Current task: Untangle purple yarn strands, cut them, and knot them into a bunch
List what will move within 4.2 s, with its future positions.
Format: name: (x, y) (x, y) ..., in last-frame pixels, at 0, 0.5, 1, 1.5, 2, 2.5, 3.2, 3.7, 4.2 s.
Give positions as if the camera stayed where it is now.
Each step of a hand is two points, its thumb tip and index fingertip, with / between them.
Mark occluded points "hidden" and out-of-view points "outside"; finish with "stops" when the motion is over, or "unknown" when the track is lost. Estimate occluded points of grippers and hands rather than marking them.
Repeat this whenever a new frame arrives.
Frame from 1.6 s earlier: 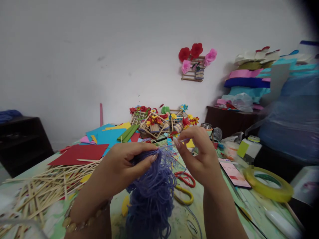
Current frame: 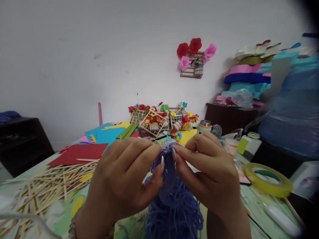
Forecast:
tangled purple yarn bundle: (172, 199) (169, 204) (163, 197) (174, 200) (164, 197) (165, 200) (163, 205) (164, 205) (166, 197)
left hand: (157, 161)/(162, 149) (157, 162)/(162, 160) (145, 153)/(153, 152) (157, 163)/(163, 149) (155, 156)/(162, 151) (155, 160)/(163, 169) (161, 171)/(163, 182) (164, 167)/(169, 174) (151, 150)/(151, 162)
right hand: (177, 154)/(172, 158) (172, 160)/(171, 170) (178, 151)/(178, 167) (177, 152)/(175, 162) (176, 147)/(175, 160) (184, 157)/(177, 147) (179, 166)/(165, 165) (175, 165)/(168, 164) (183, 151)/(176, 150)

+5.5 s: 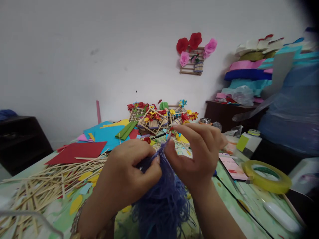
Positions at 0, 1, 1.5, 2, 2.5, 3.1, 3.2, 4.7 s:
tangled purple yarn bundle: (162, 198) (151, 187) (152, 196) (148, 200) (152, 200) (154, 200) (154, 200) (155, 205)
left hand: (155, 157)/(151, 168) (147, 141)/(153, 138) (150, 142)/(153, 139) (153, 154)/(151, 148) (155, 154)/(153, 147) (158, 158)/(156, 150) (158, 158)/(156, 150) (160, 161)/(161, 154)
right hand: (176, 138)/(173, 130) (175, 148)/(170, 136) (182, 143)/(175, 150) (180, 138)/(178, 146) (170, 162)/(161, 154) (169, 160)/(163, 156) (170, 161)/(165, 155) (162, 185)/(171, 169)

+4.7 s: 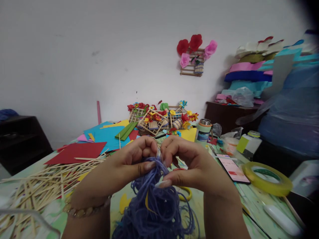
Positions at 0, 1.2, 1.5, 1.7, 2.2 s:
left hand: (158, 162)/(159, 154) (156, 160)/(155, 154) (153, 154)/(150, 148) stops
right hand: (160, 186)/(169, 169) (173, 134)/(176, 146) (187, 137)/(185, 138) (176, 160)/(174, 174) (162, 153)/(167, 157)

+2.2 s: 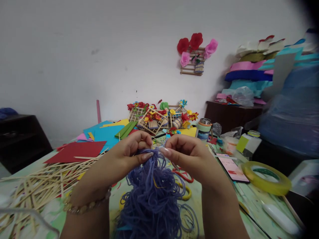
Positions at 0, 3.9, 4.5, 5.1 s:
tangled purple yarn bundle: (151, 199) (139, 164) (142, 178) (146, 176)
left hand: (154, 153)/(151, 148) (145, 135)/(146, 118) (149, 143)/(148, 120) (150, 137)/(150, 121)
right hand: (162, 152)/(167, 156) outside (179, 134)/(185, 139) (181, 167)/(193, 160)

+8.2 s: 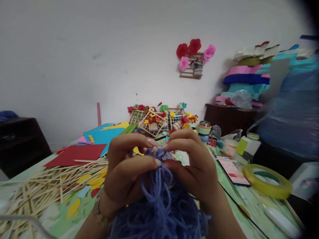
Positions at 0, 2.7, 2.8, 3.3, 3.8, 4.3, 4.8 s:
tangled purple yarn bundle: (159, 204) (120, 164) (126, 166) (147, 198) (158, 201) (163, 198) (163, 199)
left hand: (160, 165)/(156, 162) (123, 128)/(128, 133) (127, 130)/(131, 134) (159, 151)/(157, 145) (158, 157)/(158, 147) (163, 158)/(169, 151) (163, 157)/(170, 156)
right hand: (161, 162)/(164, 151) (217, 153)/(215, 149) (212, 152)/(210, 149) (160, 167)/(163, 166) (171, 147)/(174, 157) (177, 147)/(178, 156) (177, 148)/(178, 156)

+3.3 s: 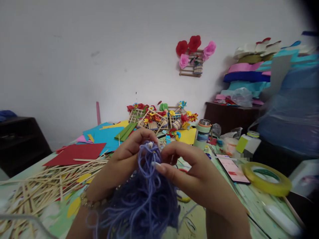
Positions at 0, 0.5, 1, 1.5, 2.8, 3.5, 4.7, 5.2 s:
tangled purple yarn bundle: (146, 198) (156, 201) (161, 198) (162, 198) (162, 200) (164, 201) (145, 194) (151, 201)
left hand: (158, 150)/(156, 144) (156, 156)/(157, 146) (162, 157)/(168, 149) (162, 156)/(169, 155) unknown
right hand: (158, 166)/(162, 165) (170, 146)/(173, 156) (176, 146)/(177, 155) (176, 147)/(177, 155) (170, 162)/(173, 171) (191, 135)/(193, 143) outside (192, 155)/(201, 133)

